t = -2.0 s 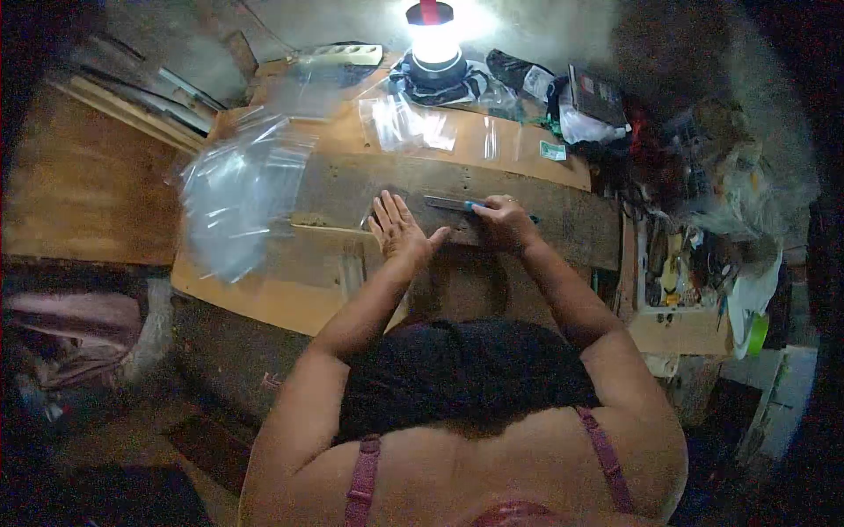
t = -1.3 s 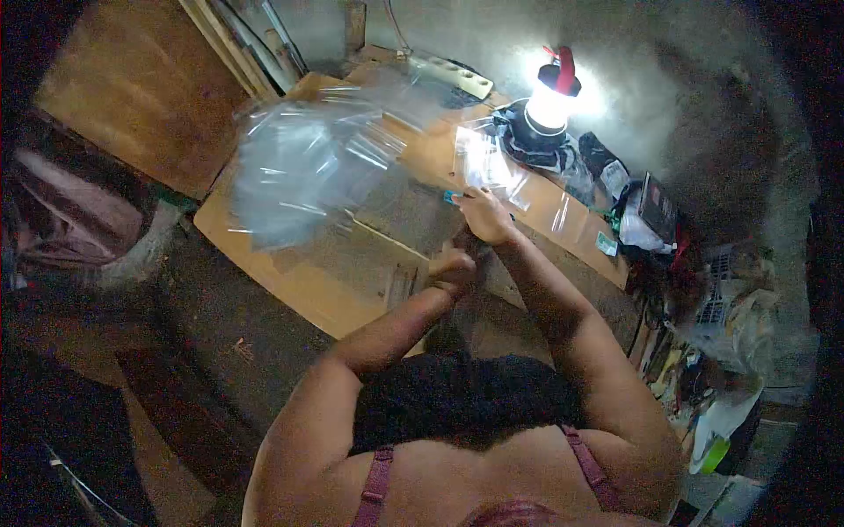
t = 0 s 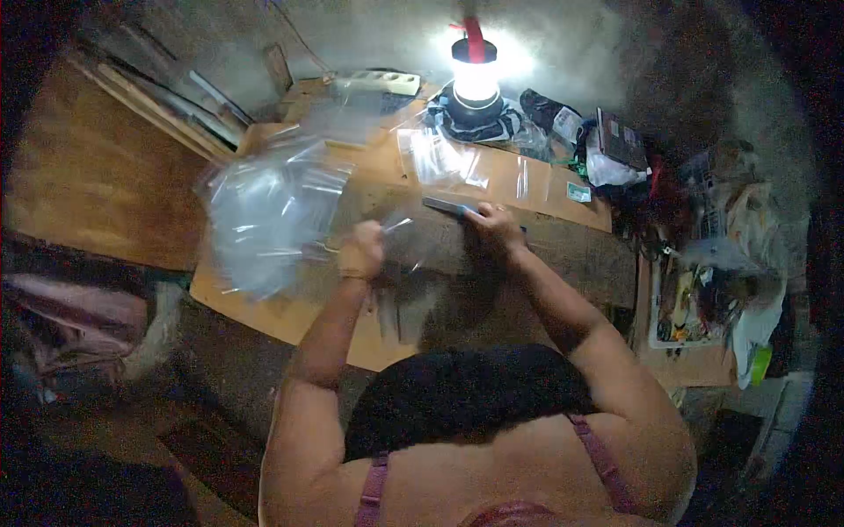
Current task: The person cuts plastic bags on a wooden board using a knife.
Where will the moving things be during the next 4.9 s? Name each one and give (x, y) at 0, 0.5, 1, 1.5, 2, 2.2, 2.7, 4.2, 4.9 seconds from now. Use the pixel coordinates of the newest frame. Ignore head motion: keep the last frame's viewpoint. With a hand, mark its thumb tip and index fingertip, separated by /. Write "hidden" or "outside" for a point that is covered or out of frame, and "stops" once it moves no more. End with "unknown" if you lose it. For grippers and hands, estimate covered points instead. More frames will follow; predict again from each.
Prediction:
knife with blue handle: (466, 211) (510, 229) (511, 229) (509, 231) (510, 269) (512, 264) (516, 267) (468, 204) (497, 246)
clear plastic bag: (389, 241) (295, 162) hidden hidden hidden hidden hidden hidden hidden
clear plastic bag: hidden hidden (408, 142) (368, 153) (448, 249) (455, 251) (461, 250) (441, 237) (455, 267)
left hand: (379, 237)/(380, 228) (313, 139)/(301, 128) (396, 135)/(389, 138) (371, 153)/(367, 150) (455, 244)/(447, 241) (462, 246)/(455, 246) (464, 247)/(460, 247) (462, 246)/(456, 226) (469, 269)/(429, 227)
right hand: (478, 224)/(467, 212) (523, 251)/(517, 233) (524, 253)/(518, 233) (522, 251)/(516, 234) (526, 285)/(517, 270) (529, 279)/(519, 267) (529, 283)/(521, 269) (481, 213)/(474, 205) (512, 260)/(502, 247)

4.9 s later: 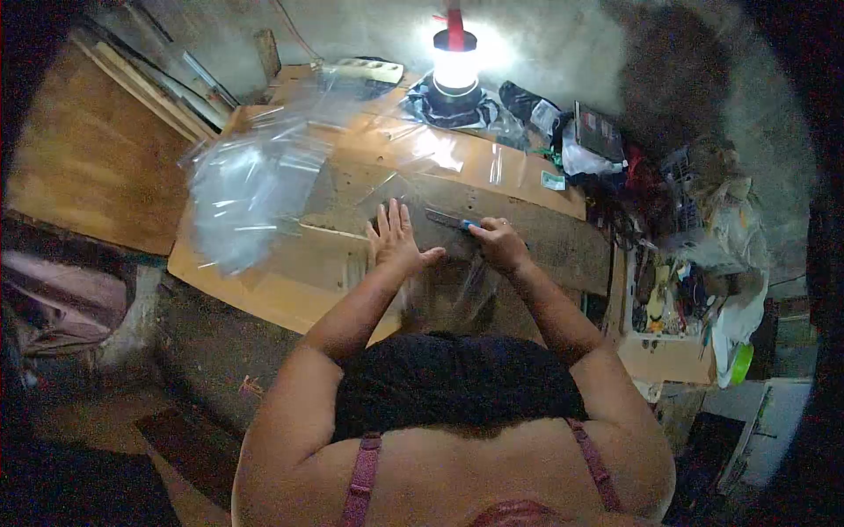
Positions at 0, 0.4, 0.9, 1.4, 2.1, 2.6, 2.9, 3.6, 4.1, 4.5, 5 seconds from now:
knife with blue handle: (467, 225) (419, 180) (476, 203) (484, 209) (485, 205) (485, 206) (483, 218) (479, 245) (458, 221) (442, 205) (424, 186)
clear plastic bag: (425, 244) (421, 245) (371, 220) (268, 130) hidden hidden hidden hidden hidden hidden hidden
clear plastic bag: hidden hidden hidden hidden (367, 103) (316, 65) (378, 201) (401, 239) (420, 252) (415, 246) (413, 242)
left hand: (438, 246)/(400, 204) (426, 248)/(402, 205) (380, 223)/(382, 213) (258, 112)/(252, 109) (365, 111)/(356, 107) (307, 37)/(300, 42) (409, 193)/(402, 192) (412, 220)/(408, 214) (446, 241)/(433, 218) (444, 241)/(413, 199) (432, 227)/(414, 198)
right hand: (482, 239)/(472, 226) (431, 190)/(423, 184) (488, 221)/(483, 205) (494, 232)/(491, 213) (493, 231)/(489, 208) (496, 229)/(494, 211) (485, 252)/(489, 227) (478, 261)/(474, 242) (487, 249)/(491, 233) (489, 255)/(482, 233) (437, 190)/(431, 178)

